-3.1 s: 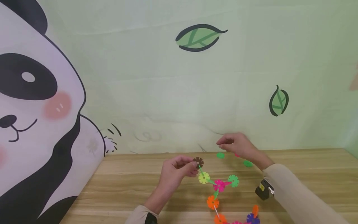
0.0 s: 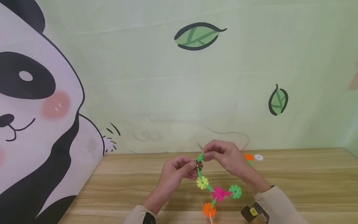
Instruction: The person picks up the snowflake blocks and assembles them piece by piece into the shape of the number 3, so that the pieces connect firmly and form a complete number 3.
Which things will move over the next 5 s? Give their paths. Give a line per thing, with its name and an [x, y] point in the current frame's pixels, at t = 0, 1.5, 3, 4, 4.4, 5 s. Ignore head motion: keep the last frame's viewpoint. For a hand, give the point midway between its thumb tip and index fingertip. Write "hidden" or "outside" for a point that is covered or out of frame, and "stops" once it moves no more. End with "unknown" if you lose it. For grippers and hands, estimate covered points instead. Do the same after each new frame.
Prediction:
multicolored snowflake block assembly: [219, 194] [226, 186] stops
green snowflake block: [250, 162] [250, 162] [247, 163] [237, 152] [220, 145] [205, 149]
right hand: [200, 151] [197, 153] [238, 156] [230, 147] [215, 140] [203, 144]

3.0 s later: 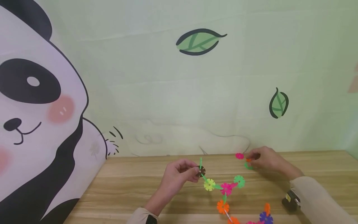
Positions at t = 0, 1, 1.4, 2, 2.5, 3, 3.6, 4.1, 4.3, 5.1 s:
multicolored snowflake block assembly: [227, 189] [226, 189] [226, 189] [227, 190] [228, 192] [226, 193] [226, 196] [226, 193] [226, 194] [228, 199]
green snowflake block: [201, 163] [201, 164] [201, 163] [201, 164] [203, 165] [202, 165] [203, 168] [203, 165] [201, 166] [199, 175]
green snowflake block: [249, 166] [238, 154] [221, 147] [207, 152] [205, 154] [204, 156] [205, 159] [203, 157] [203, 157] [200, 166]
right hand: [240, 158] [232, 150] [217, 143] [205, 147] [202, 148] [201, 150] [201, 153] [201, 150] [202, 154] [207, 150]

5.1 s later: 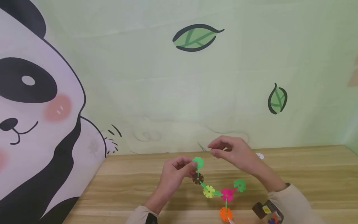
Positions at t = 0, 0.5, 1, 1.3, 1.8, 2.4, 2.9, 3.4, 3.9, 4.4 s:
orange snowflake block: [249, 156] [249, 156] [249, 156] [248, 156] [240, 155] [212, 150] [204, 157] [203, 159] stops
right hand: [206, 148] [231, 143] [242, 150] [242, 153] [236, 151] [209, 148] [202, 153] [201, 155] stops

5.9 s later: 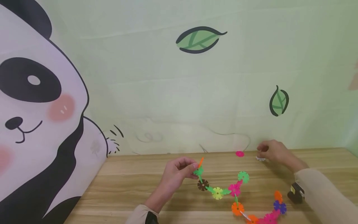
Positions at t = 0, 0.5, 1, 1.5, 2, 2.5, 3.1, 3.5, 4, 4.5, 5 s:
green snowflake block: [201, 179] [201, 180] [200, 180] [200, 178] [200, 177] [200, 178] [199, 178] [202, 179] [203, 185] [202, 187] [200, 186]
green snowflake block: [199, 172] [199, 172] [199, 171] [198, 171] [198, 170] [199, 171] [198, 170] [199, 171] [198, 177] [198, 179] [196, 179]
orange snowflake block: [201, 163] [201, 163] [201, 163] [200, 162] [200, 161] [201, 162] [200, 162] [202, 163] [200, 169] [199, 171] [197, 170]
white snowflake block: [261, 158] [259, 158] [244, 148] [226, 141] [211, 148] [206, 152] [203, 155] [205, 154] [201, 161] [201, 164] [199, 163]
right hand: [250, 150] [252, 154] [238, 145] [222, 137] [208, 144] [203, 147] [201, 151] [201, 150] [200, 155] [204, 151] [232, 137]

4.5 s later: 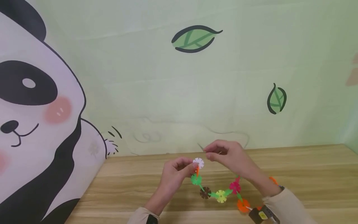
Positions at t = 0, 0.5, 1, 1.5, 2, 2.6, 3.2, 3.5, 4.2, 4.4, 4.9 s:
multicolored snowflake block assembly: [235, 188] [233, 188] [232, 188] [231, 189] [232, 189] [232, 190] [232, 190] [232, 191] [234, 193] stops
pink snowflake block: [239, 153] [239, 153] [239, 153] [237, 153] [239, 156] [234, 151] [211, 152] [206, 155] [202, 161] stops
right hand: [202, 151] [231, 136] [233, 144] [232, 153] [232, 154] [229, 147] [209, 149] [204, 153] [202, 155] stops

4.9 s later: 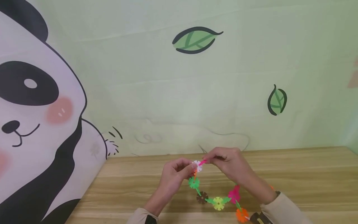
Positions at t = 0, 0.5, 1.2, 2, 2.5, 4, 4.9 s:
multicolored snowflake block assembly: [234, 196] [229, 190] [218, 176] [217, 175] [217, 170] stops
green snowflake block: [198, 191] [194, 187] [187, 177] [187, 178] [188, 177] [190, 164] [190, 165]
green snowflake block: [194, 183] [190, 179] [183, 171] [183, 172] [183, 173] [186, 168] [186, 169]
orange snowflake block: [195, 174] [191, 171] [183, 163] [183, 164] [183, 165] [185, 173] [186, 175]
white snowflake block: [197, 166] [192, 163] [183, 155] [183, 157] [182, 159] [185, 178] [186, 182]
pink snowflake block: [202, 162] [198, 159] [189, 150] [189, 152] [187, 154] [188, 182] [190, 185]
left hand: [193, 162] [189, 159] [181, 152] [180, 153] [180, 155] [181, 171] [183, 172]
right hand: [201, 158] [207, 151] [237, 152] [242, 165] [242, 155] [246, 173] [238, 155]

